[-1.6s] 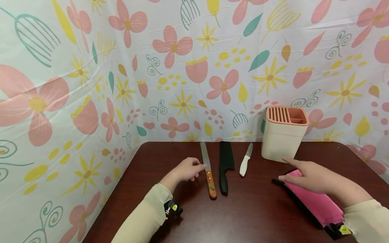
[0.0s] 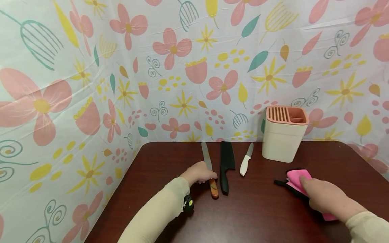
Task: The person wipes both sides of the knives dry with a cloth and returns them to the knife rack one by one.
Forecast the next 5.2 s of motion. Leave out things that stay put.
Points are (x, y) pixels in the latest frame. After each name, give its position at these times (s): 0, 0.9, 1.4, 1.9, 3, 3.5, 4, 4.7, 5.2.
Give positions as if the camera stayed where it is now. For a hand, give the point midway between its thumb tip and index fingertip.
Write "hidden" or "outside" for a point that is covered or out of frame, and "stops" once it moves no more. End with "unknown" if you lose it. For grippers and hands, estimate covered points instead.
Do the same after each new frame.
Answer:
long knife with wooden handle: (210, 169) (206, 169) (203, 169) (203, 168) (210, 160) (218, 163) (226, 171) (234, 179) (236, 182)
pink cloth with black trim: (310, 194) (314, 191) (317, 189) hidden (274, 137) (257, 131) (246, 137) (244, 138) (242, 140)
left hand: (219, 179) (216, 176) (214, 174) (213, 171) (221, 163) (230, 169) (238, 178) (246, 188) (247, 190)
right hand: (315, 193) (314, 182) (315, 181) unknown

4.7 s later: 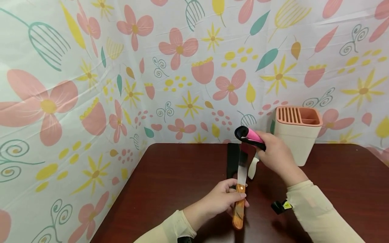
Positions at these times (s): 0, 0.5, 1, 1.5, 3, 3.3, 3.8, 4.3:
long knife with wooden handle: (241, 183) (243, 186) (243, 185) (244, 185) (229, 174) (226, 171) stops
pink cloth with black trim: (252, 140) (250, 142) (247, 144) (247, 145) (232, 162) (229, 164) (229, 166) (233, 163)
left hand: (253, 192) (255, 195) (255, 195) (255, 195) (241, 178) (238, 176) stops
right hand: (262, 141) (260, 144) (255, 146) (257, 147) (239, 162) stops

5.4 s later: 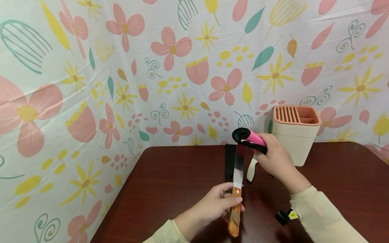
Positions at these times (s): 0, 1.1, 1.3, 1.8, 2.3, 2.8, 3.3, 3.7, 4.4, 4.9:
long knife with wooden handle: (237, 186) (237, 188) (236, 188) (232, 185) (230, 184) (228, 183) (226, 182) (226, 182) (229, 182) (237, 188)
pink cloth with black trim: (252, 141) (241, 151) (239, 153) (233, 161) (231, 166) (229, 173) (227, 173) (227, 174) (235, 170) (255, 147)
left hand: (250, 194) (250, 197) (249, 195) (245, 192) (243, 190) (241, 188) (239, 186) (238, 186) (241, 190) (249, 198)
right hand: (262, 144) (255, 153) (252, 155) (245, 162) (241, 168) (240, 173) (237, 175) (236, 177) (245, 172) (262, 150)

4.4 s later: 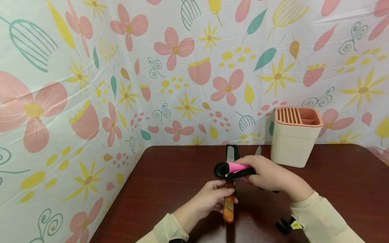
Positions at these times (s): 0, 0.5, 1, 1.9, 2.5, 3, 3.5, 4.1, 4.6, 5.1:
long knife with wooden handle: (230, 182) (237, 188) (240, 192) (235, 188) (232, 184) (230, 181) (227, 179) (223, 174) (221, 172) (217, 169)
pink cloth with black trim: (236, 170) (256, 148) (251, 149) (242, 158) (236, 162) (233, 165) (231, 170) (228, 170) (226, 167) (226, 166)
left hand: (242, 190) (249, 198) (253, 202) (248, 199) (244, 194) (242, 190) (239, 185) (235, 182) (231, 177) (226, 175)
right hand: (246, 172) (263, 151) (258, 151) (249, 162) (244, 165) (240, 167) (237, 174) (233, 173) (235, 168) (233, 168)

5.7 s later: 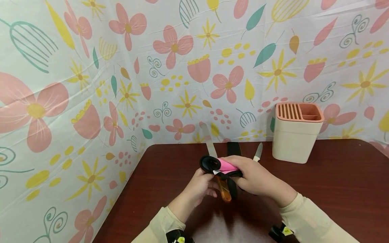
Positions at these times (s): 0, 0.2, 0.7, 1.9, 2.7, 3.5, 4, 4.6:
long knife with wooden handle: (216, 164) (215, 164) (210, 161) (206, 159) (207, 159) (213, 164) (212, 163) (208, 159)
pink cloth with black trim: (224, 167) (224, 168) (224, 170) (226, 178) (229, 180) (228, 163) (225, 167) (224, 174)
left hand: (224, 171) (224, 170) (222, 167) (217, 161) (216, 162) (222, 167) (220, 166) (220, 164)
right hand: (230, 168) (230, 169) (230, 171) (235, 180) (236, 184) (233, 166) (231, 170) (230, 174)

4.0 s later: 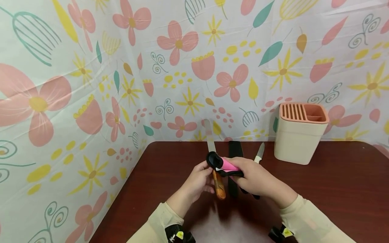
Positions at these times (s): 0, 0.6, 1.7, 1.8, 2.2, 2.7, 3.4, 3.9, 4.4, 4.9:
pink cloth with black trim: (227, 166) (226, 173) (226, 182) (226, 182) (228, 183) (233, 164) (227, 169) (226, 177) (226, 183) (227, 187)
right hand: (233, 170) (232, 173) (235, 187) (235, 189) (235, 187) (237, 167) (232, 171) (232, 177) (235, 189) (233, 192)

